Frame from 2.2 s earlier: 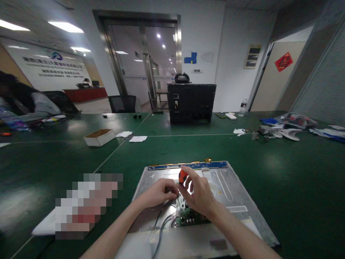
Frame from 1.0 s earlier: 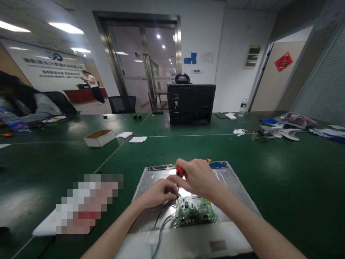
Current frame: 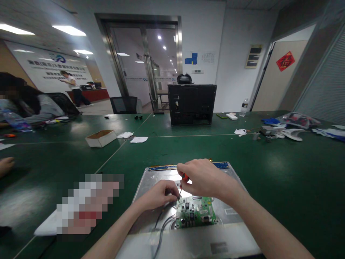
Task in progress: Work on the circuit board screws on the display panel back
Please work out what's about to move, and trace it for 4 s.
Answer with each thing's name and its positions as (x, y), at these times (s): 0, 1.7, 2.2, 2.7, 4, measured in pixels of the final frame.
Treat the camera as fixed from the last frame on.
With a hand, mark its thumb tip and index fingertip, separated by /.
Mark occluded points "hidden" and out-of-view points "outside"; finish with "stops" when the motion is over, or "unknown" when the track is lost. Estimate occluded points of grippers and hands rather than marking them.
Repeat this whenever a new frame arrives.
orange and black screwdriver: (184, 181) hidden hidden (229, 165) (182, 173)

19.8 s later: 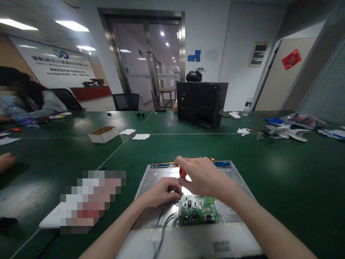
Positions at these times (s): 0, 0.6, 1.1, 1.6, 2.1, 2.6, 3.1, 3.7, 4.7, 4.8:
orange and black screwdriver: (182, 175) (183, 175) (183, 175) (183, 174) (187, 170) (185, 172) (189, 167) (190, 168) (190, 179) (190, 179)
left hand: (178, 199)/(181, 197) (179, 198)/(180, 197) (179, 198)/(181, 198) (179, 198)/(182, 198) (179, 198)/(182, 198) (177, 198)/(180, 198) (176, 185)/(181, 179) (175, 187)/(177, 190) (175, 223)/(182, 230) (175, 223)/(183, 228)
right hand: (180, 179)/(177, 169) (182, 176)/(180, 170) (182, 177)/(181, 171) (180, 177)/(179, 170) (184, 171)/(183, 164) (182, 175)/(181, 169) (187, 168)/(186, 160) (186, 170)/(185, 162) (185, 184)/(184, 174) (185, 184)/(184, 174)

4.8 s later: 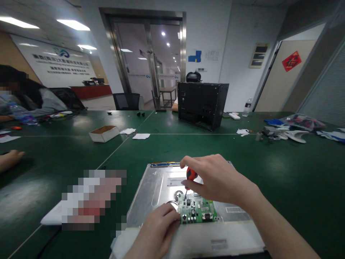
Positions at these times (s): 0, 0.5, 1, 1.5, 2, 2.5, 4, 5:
orange and black screwdriver: (190, 177) (189, 184) (187, 186) (186, 187) (184, 195) (181, 198) stops
right hand: (185, 182)/(184, 173) (186, 191)/(182, 181) (185, 192)/(181, 183) (183, 194)/(180, 184) (183, 202)/(183, 197) (182, 204)/(181, 200) (183, 207)/(181, 200) (181, 203)/(180, 197)

